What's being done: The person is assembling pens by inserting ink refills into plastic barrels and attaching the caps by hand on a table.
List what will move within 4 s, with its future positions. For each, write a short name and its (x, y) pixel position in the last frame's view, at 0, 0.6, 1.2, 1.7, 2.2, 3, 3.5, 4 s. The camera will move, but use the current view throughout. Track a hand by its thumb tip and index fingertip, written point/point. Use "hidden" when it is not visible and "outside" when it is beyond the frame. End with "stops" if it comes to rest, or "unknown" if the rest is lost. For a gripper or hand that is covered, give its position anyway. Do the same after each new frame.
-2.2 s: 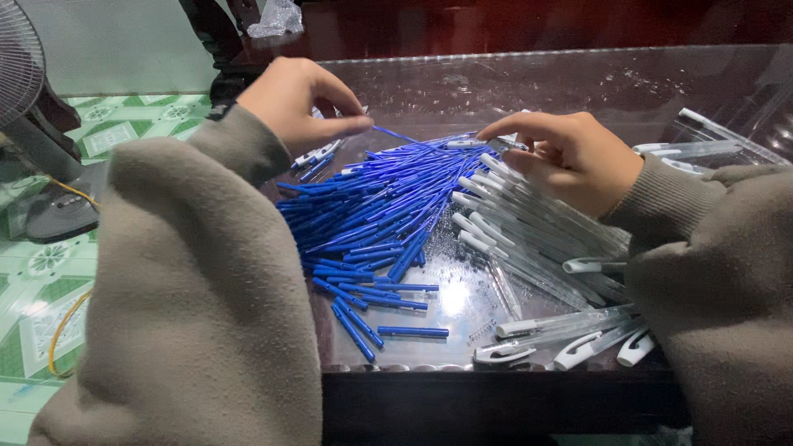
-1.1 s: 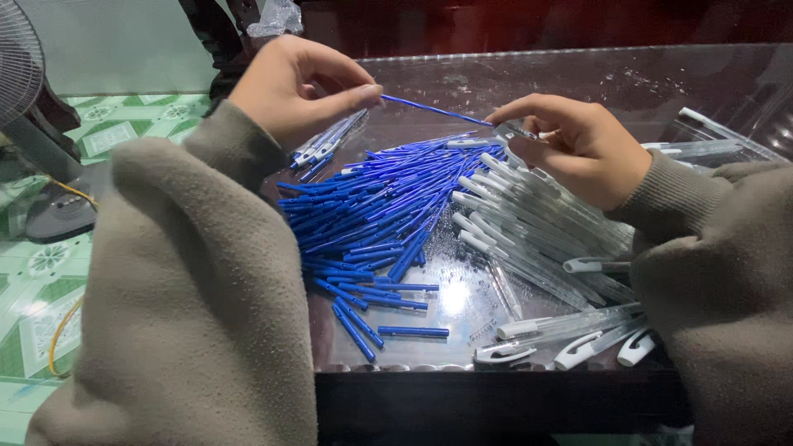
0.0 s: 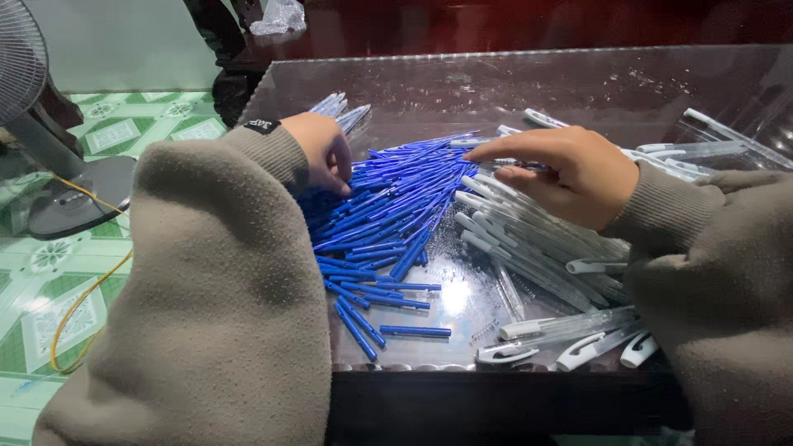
clear pen barrel with white clip: (520, 165) (517, 170) (512, 161) (515, 148) (525, 140) (417, 50) (307, 126) hidden
short blue pen plunger: hidden (430, 163) (448, 154) (468, 144) (466, 142) hidden hidden hidden
clear pen barrel with white clip: (737, 138) (737, 138) (737, 138) (737, 138) (737, 138) (736, 127) (735, 124) (714, 130)
left hand: (348, 195)/(343, 183) (436, 179)/(434, 166) (467, 159)/(469, 159) (479, 150)/(473, 140) (457, 147)/(437, 153) (363, 74)/(336, 95) (290, 132)/(254, 148) (276, 105)/(261, 120)
right hand: (498, 181)/(470, 160) (496, 174)/(463, 162) (505, 163)/(478, 134) (503, 158)/(500, 144) (502, 155)/(503, 125) (610, 73)/(620, 22) (703, 97)/(717, 99) (695, 132)/(711, 130)

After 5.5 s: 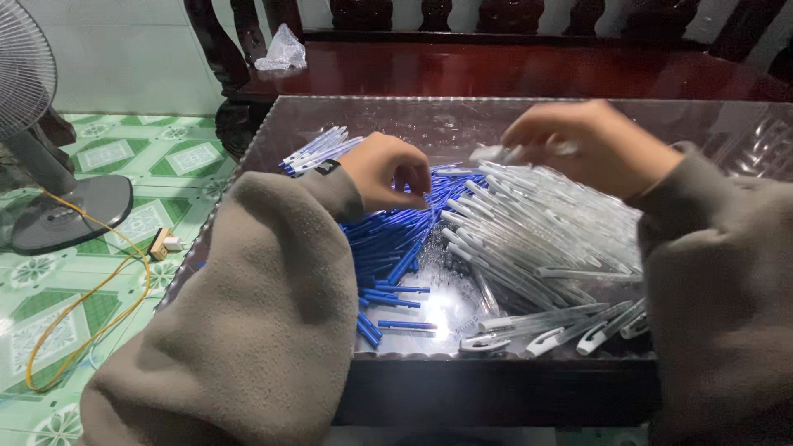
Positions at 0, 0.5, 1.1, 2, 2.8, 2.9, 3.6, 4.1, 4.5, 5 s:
clear pen barrel with white clip: (520, 152) (491, 179) (488, 167) (512, 151) (494, 172) (493, 181) (500, 182) (499, 191) (496, 188) (494, 187)
thin blue ink refill: hidden hidden hidden (407, 175) (447, 169) hidden hidden hidden hidden hidden
short blue pen plunger: hidden hidden hidden hidden hidden hidden hidden (405, 192) (412, 189) (437, 187)
left hand: (426, 209)/(426, 195) (434, 171)/(436, 177) (450, 159)/(453, 162) (406, 176)/(395, 178) (446, 171)/(440, 169) (459, 180)/(452, 172) (364, 227)/(357, 215) (406, 197)/(412, 189) (413, 193)/(418, 186) (456, 185)/(423, 182)
right hand: (516, 162)/(506, 150) (483, 180)/(471, 172) (490, 166)/(479, 157) (503, 156)/(498, 151) (485, 181)/(471, 162) (478, 194)/(456, 170) (483, 188)/(466, 175) (479, 185)/(461, 179) (483, 187)/(462, 180) (481, 190)/(471, 176)

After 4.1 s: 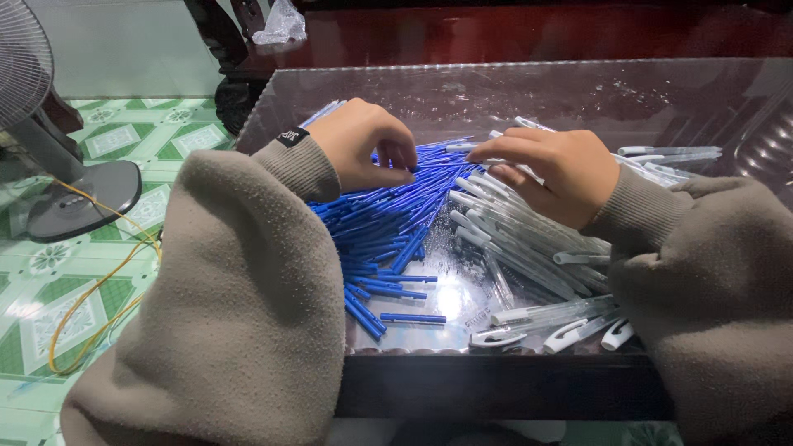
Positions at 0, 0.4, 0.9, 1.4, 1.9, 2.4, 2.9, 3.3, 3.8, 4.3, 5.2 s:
clear pen barrel with white clip: (514, 166) (510, 163) (508, 161) (506, 164) (507, 162) (503, 161) (484, 95) (322, 125) hidden hidden hidden
short blue pen plunger: (408, 170) (415, 167) (443, 163) (470, 159) (476, 154) hidden hidden hidden hidden hidden hidden
clear pen barrel with white clip: (669, 150) (669, 150) (669, 150) (669, 150) (669, 150) (669, 150) (669, 150) (669, 150) (672, 154) (589, 130) (532, 161)
left hand: (408, 176)/(416, 167) (415, 171)/(421, 163) (464, 160)/(427, 159) (470, 172)/(460, 167) (480, 170)/(457, 165) (483, 141)/(457, 184) (421, 88)/(428, 120) (305, 123)/(286, 131) (439, 240)/(436, 225) (449, 220)/(439, 212) (460, 172)/(463, 160)
right hand: (491, 160)/(470, 154) (495, 161)/(472, 155) (493, 166)/(482, 150) (488, 163)/(483, 158) (489, 164)/(487, 157) (493, 159)/(487, 160) (513, 136)/(520, 57) (630, 134)/(645, 137) (640, 160)/(651, 158) (570, 137)/(562, 129) (495, 175)/(491, 162)

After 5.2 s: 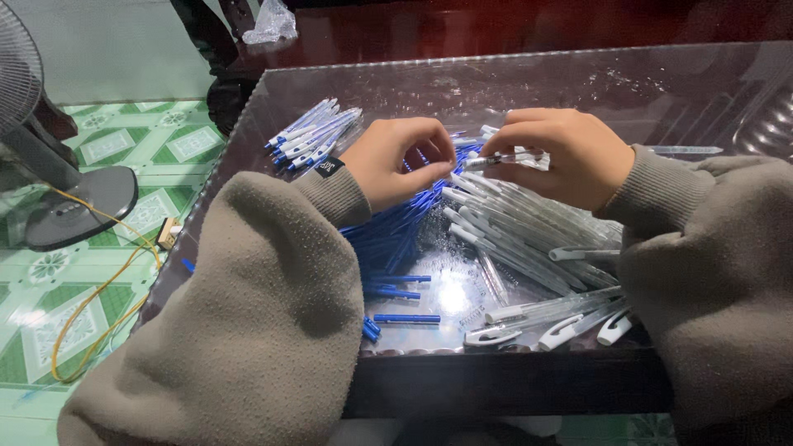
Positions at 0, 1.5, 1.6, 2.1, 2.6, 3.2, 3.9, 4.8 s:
clear pen barrel with white clip: (518, 157) (485, 174) (504, 165) (494, 162) (530, 151) (523, 153) (532, 154) (513, 173)
thin blue ink refill: hidden hidden hidden hidden hidden (401, 154) (436, 125) hidden
left hand: (453, 169)/(456, 156) (464, 117)/(460, 102) (469, 127)/(465, 109) (463, 129)/(460, 108) (475, 135)/(489, 120) (385, 159)/(381, 152) (384, 125)/(388, 116) (443, 176)/(423, 137)
right hand: (489, 171)/(485, 158) (483, 140)/(478, 131) (483, 134)/(478, 128) (486, 135)/(479, 127) (486, 140)/(480, 131) (495, 137)/(491, 130) (501, 141)/(495, 133) (489, 152)/(459, 136)

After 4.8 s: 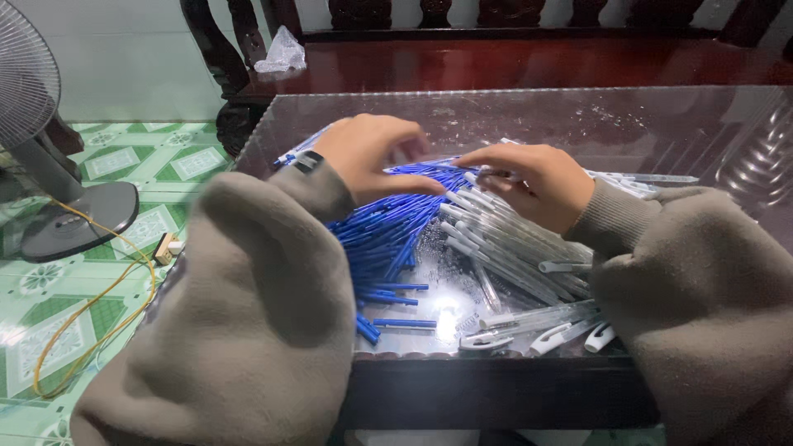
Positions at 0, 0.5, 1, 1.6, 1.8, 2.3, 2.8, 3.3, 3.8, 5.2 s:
clear pen barrel with white clip: (502, 175) (504, 173) (503, 172) (501, 172) (499, 173) (482, 178) (493, 171) (478, 179) (332, 115) hidden
short blue pen plunger: hidden hidden (381, 160) (415, 167) (418, 167) (448, 174) hidden hidden hidden hidden
clear pen barrel with white clip: (653, 178) (653, 178) (653, 178) (653, 178) (653, 178) (653, 178) (653, 178) (653, 178) hidden (555, 122)
left hand: (442, 193)/(425, 158) (336, 203)/(340, 190) (362, 169)/(369, 150) (391, 170)/(399, 158) (394, 171)/(399, 161) (449, 181)/(439, 173) (463, 173)/(462, 168) (467, 170)/(454, 201) (301, 108)/(290, 126) (391, 163)/(369, 170)
right hand: (484, 173)/(457, 158) (486, 179)/(470, 165) (483, 175)/(468, 164) (487, 173)/(470, 164) (483, 171)/(472, 165) (470, 187)/(452, 152) (478, 185)/(465, 130) (492, 173)/(458, 158) (571, 141)/(582, 132) (601, 111)/(597, 113)

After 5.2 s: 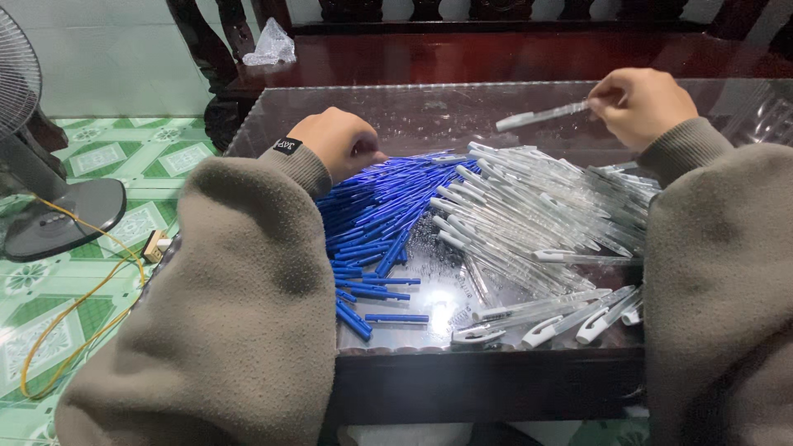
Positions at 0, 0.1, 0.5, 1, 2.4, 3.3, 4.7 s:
clear pen barrel with white clip: (548, 115) (544, 97) (504, 121) (507, 119) (457, 112) (498, 111) (476, 133)
thin blue ink refill: hidden (394, 153) (440, 103) (453, 142) (325, 52) (428, 106) (441, 137)
left hand: (384, 157)/(362, 164) (390, 151)/(368, 162) (435, 139)/(418, 156) (434, 206)/(407, 176) (396, 90)/(342, 108) (398, 101)/(378, 144) (432, 127)/(412, 150)
right hand: (594, 104)/(590, 106) (593, 90)/(591, 93) (551, 107)/(548, 107) (556, 104)/(552, 107) (508, 133)/(503, 121) (526, 122)/(510, 119) (509, 132)/(493, 129)

